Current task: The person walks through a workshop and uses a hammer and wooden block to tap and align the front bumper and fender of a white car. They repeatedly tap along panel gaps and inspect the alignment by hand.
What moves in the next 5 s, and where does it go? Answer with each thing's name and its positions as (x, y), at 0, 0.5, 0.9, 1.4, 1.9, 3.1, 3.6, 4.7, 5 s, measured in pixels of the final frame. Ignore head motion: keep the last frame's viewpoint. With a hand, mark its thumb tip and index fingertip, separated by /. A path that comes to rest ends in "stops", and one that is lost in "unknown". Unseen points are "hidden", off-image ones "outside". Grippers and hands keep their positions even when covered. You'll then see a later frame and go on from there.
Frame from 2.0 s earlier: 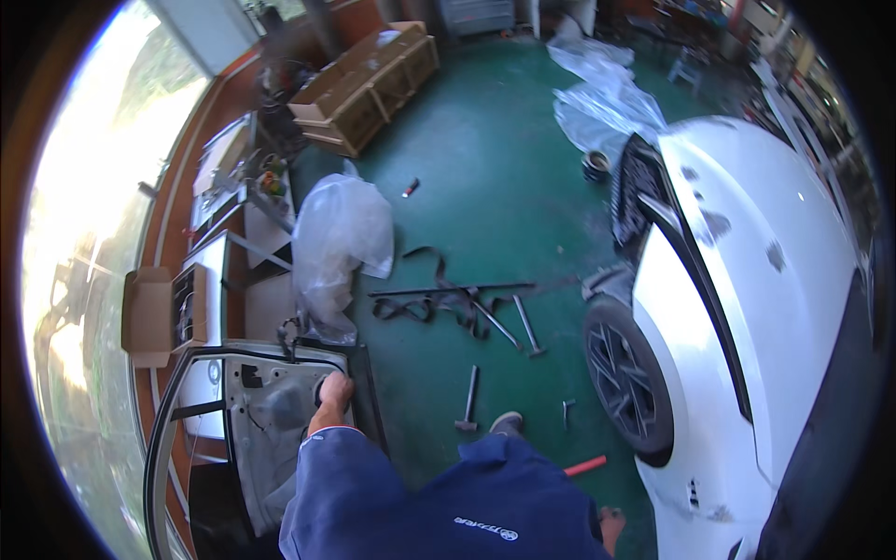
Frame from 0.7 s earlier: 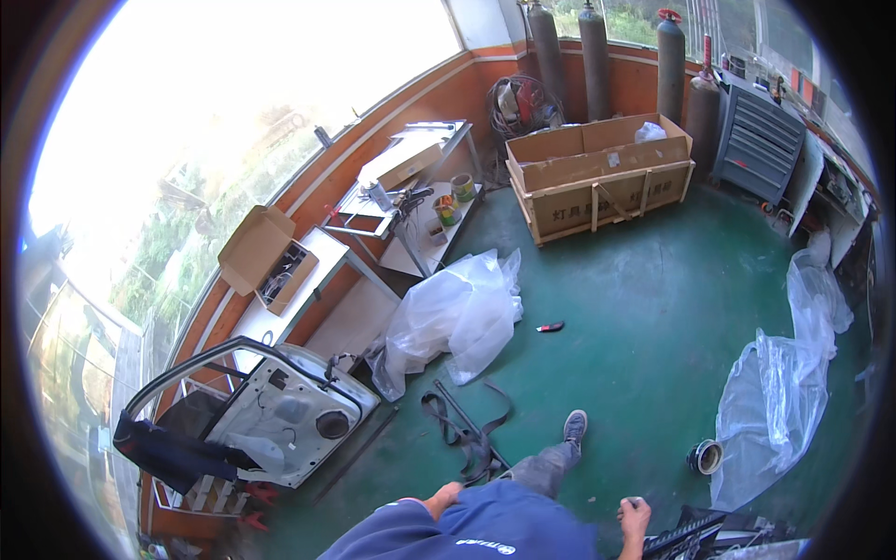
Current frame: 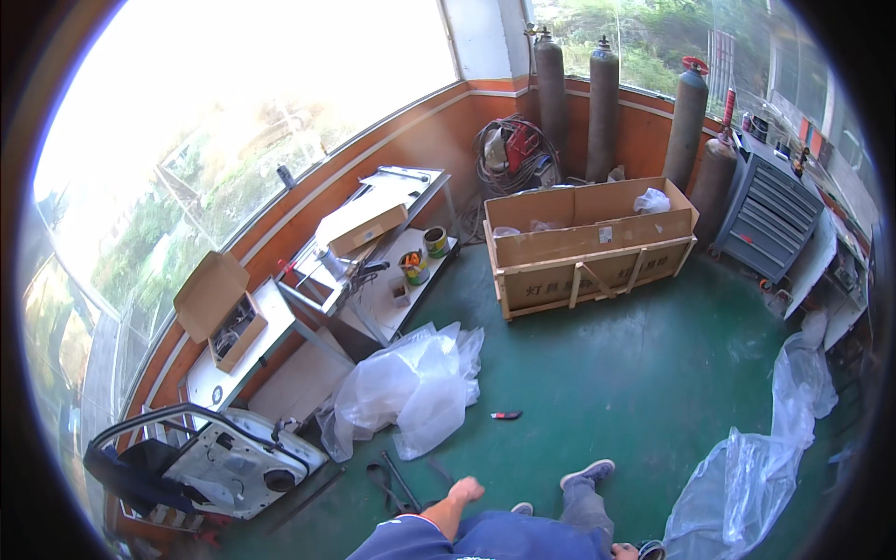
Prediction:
left hand: (484, 493)/(477, 493) (491, 464)/(487, 469) (545, 405)/(536, 409) (612, 310)/(606, 312) (710, 348)/(702, 347) (816, 407)/(813, 406) (842, 461)/(839, 463) unknown
right hand: (616, 538)/(617, 538) (682, 453)/(683, 456) (692, 439)/(692, 443) (623, 475)/(618, 479) (765, 476)/(763, 477) (768, 514)/(765, 513) unknown

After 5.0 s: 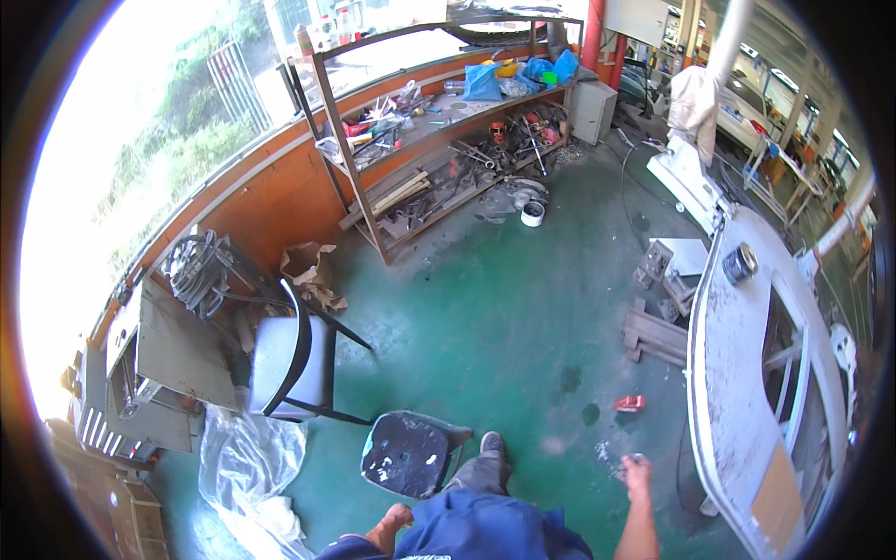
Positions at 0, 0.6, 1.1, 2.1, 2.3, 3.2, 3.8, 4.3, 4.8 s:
flat wooden block: hidden hidden hidden (409, 195) (404, 197) (458, 194) (488, 261) (626, 380) (610, 464)
left hand: (418, 511)/(414, 513) (400, 382)/(399, 385) (437, 257)/(429, 263) (399, 183)/(393, 183) (397, 176)/(394, 181) (458, 170)/(451, 173) (484, 222)/(483, 230) (625, 357)/(631, 370) (611, 453)/(614, 447)
right hand: (623, 461)/(624, 463) (586, 378)/(586, 382) (543, 216)/(544, 220) (475, 197)/(475, 200) (485, 191)/(484, 192) (477, 192)/(479, 190) (508, 217)/(499, 226) (500, 268)/(498, 270) (432, 434)/(433, 428)

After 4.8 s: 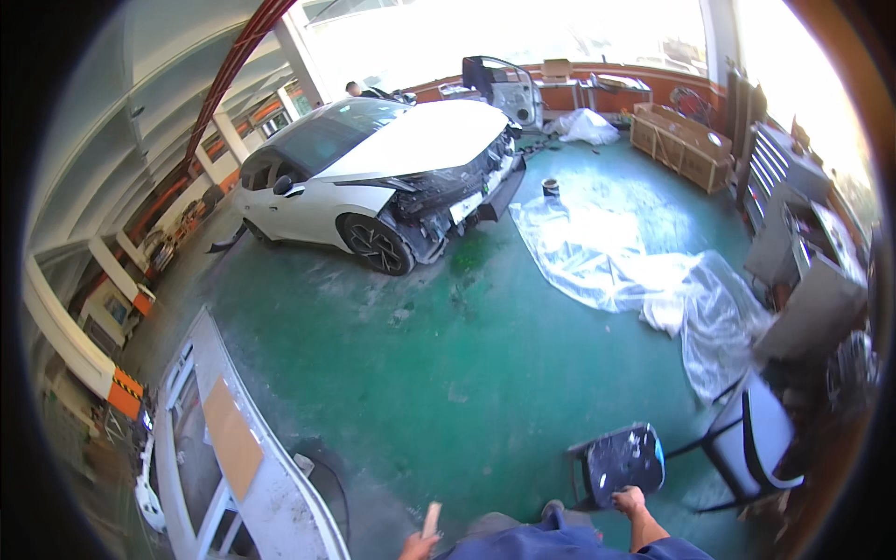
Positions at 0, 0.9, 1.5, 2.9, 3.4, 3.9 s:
flat wooden block: (428, 528) (456, 293) (523, 293) (565, 179) (530, 135) hidden
left hand: (434, 542)/(432, 546) (460, 282)/(453, 290) (529, 273)/(522, 284) (569, 161)/(567, 167) (532, 121)/(532, 125) (531, 126)/(533, 129)
right hand: (610, 495)/(612, 500) (604, 337)/(605, 343) (626, 210)/(626, 213) (616, 113)/(616, 114) (596, 138)/(596, 140) (553, 136)/(551, 137)

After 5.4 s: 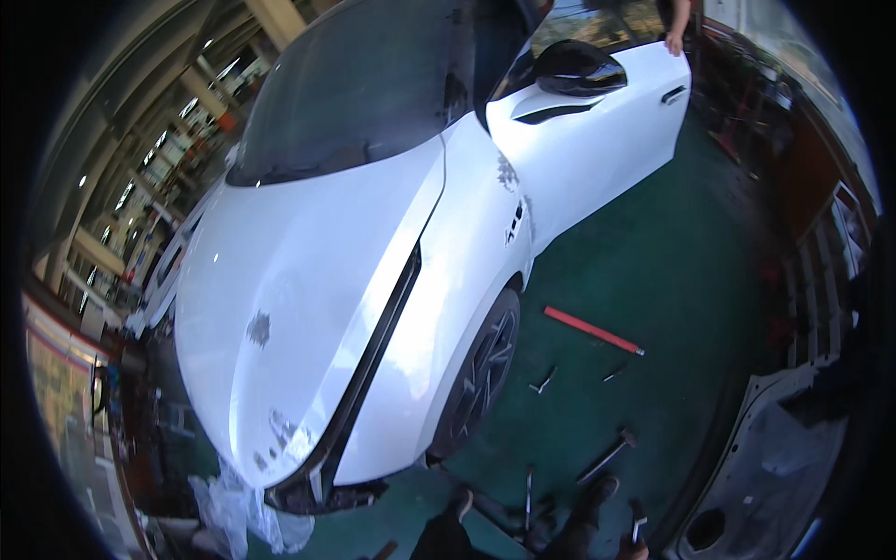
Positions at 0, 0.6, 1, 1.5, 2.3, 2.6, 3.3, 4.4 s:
flat wooden block: (384, 552) (481, 350) (463, 275) (464, 263) (476, 253) (486, 264) (476, 247) (468, 245)
cross-peen hammer: (637, 524) (658, 335) (632, 272) (528, 202) (529, 198) (530, 191) (509, 213) (485, 230)
left hand: (382, 551)/(375, 551) (492, 373)/(476, 373) (476, 302)/(450, 286) (486, 276)/(454, 270) (491, 252)/(486, 255) (514, 261)/(484, 275) (505, 251)/(471, 252) (506, 257)/(472, 255)
right hand: (620, 546)/(628, 551) (664, 362)/(672, 368) (634, 288)/(640, 292) (539, 203)/(542, 202) (536, 196)/(531, 197) (535, 194)/(531, 192) (515, 200)/(510, 198) (499, 210)/(495, 208)

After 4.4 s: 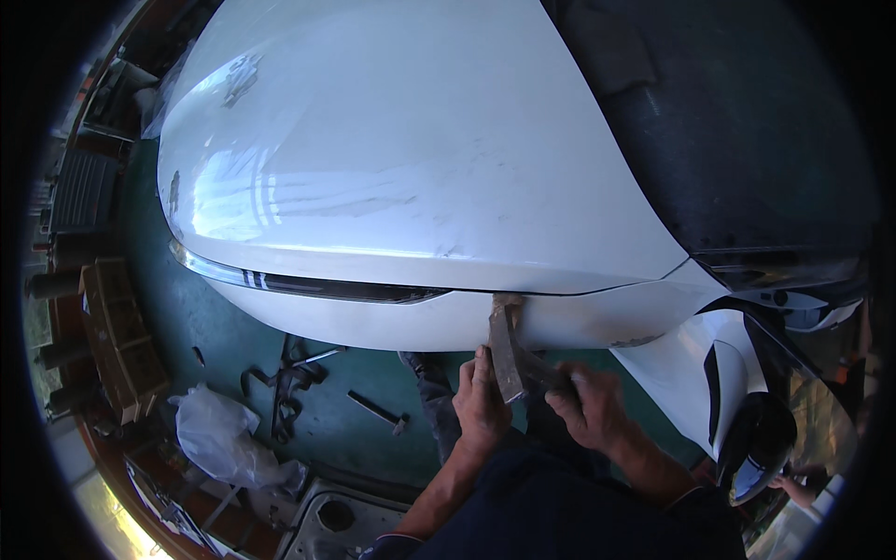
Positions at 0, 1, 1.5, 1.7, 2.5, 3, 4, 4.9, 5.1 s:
flat wooden block: (504, 316) (497, 341) (499, 329) (498, 325) (499, 321) (500, 328) (507, 323) (516, 320) (517, 318)
cross-peen hammer: (519, 360) (545, 417) (542, 391) (534, 375) (516, 390) (521, 424) (608, 382) (578, 323) (575, 323)
left hand: (497, 374)/(480, 342) (495, 381)/(475, 351) (499, 370)/(478, 340) (495, 369)/(479, 340) (502, 374)/(483, 339) (499, 376)/(479, 344) (500, 371)/(480, 337) (515, 361)/(492, 333) (515, 361)/(493, 333)
right hand: (539, 404)/(553, 378) (559, 443)/(565, 422) (558, 418)/(563, 396) (553, 406)/(561, 384) (538, 421)/(549, 396) (536, 441)/(546, 416) (599, 423)/(581, 402) (568, 368)/(570, 360) (577, 377)/(572, 367)

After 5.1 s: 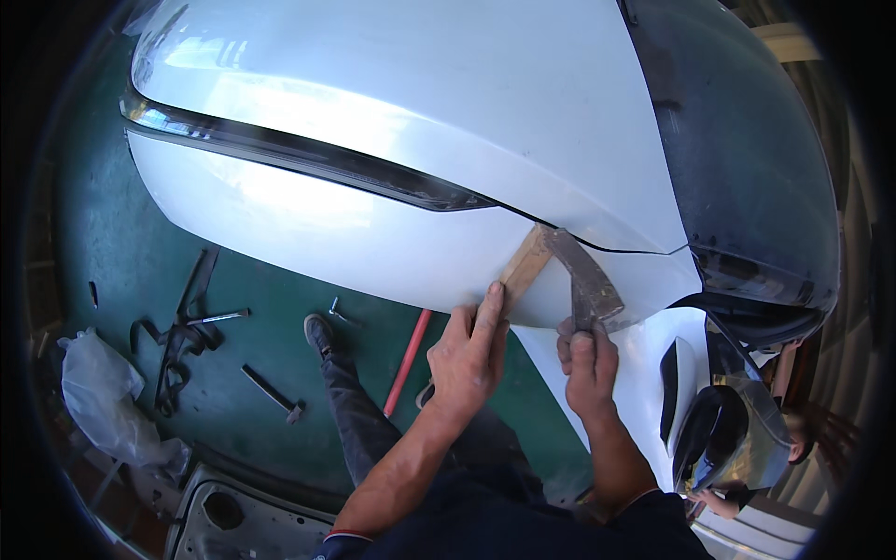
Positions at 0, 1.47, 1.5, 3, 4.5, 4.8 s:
flat wooden block: (519, 273) (505, 273) (504, 274) (517, 281) (582, 416) (595, 427)
cross-peen hammer: (584, 286) (584, 369) (583, 368) (584, 385) (654, 389) (630, 433)
left hand: (501, 326)/(496, 282) (490, 333)/(485, 284) (489, 332)/(484, 283) (502, 336)/(502, 288) (502, 350)/(486, 294) (537, 288)/(504, 234)
right hand: (587, 340)/(567, 336) (576, 404)/(562, 377) (575, 401)/(561, 375) (580, 415)/(559, 403) (595, 417)/(597, 406) (598, 438)/(602, 422)

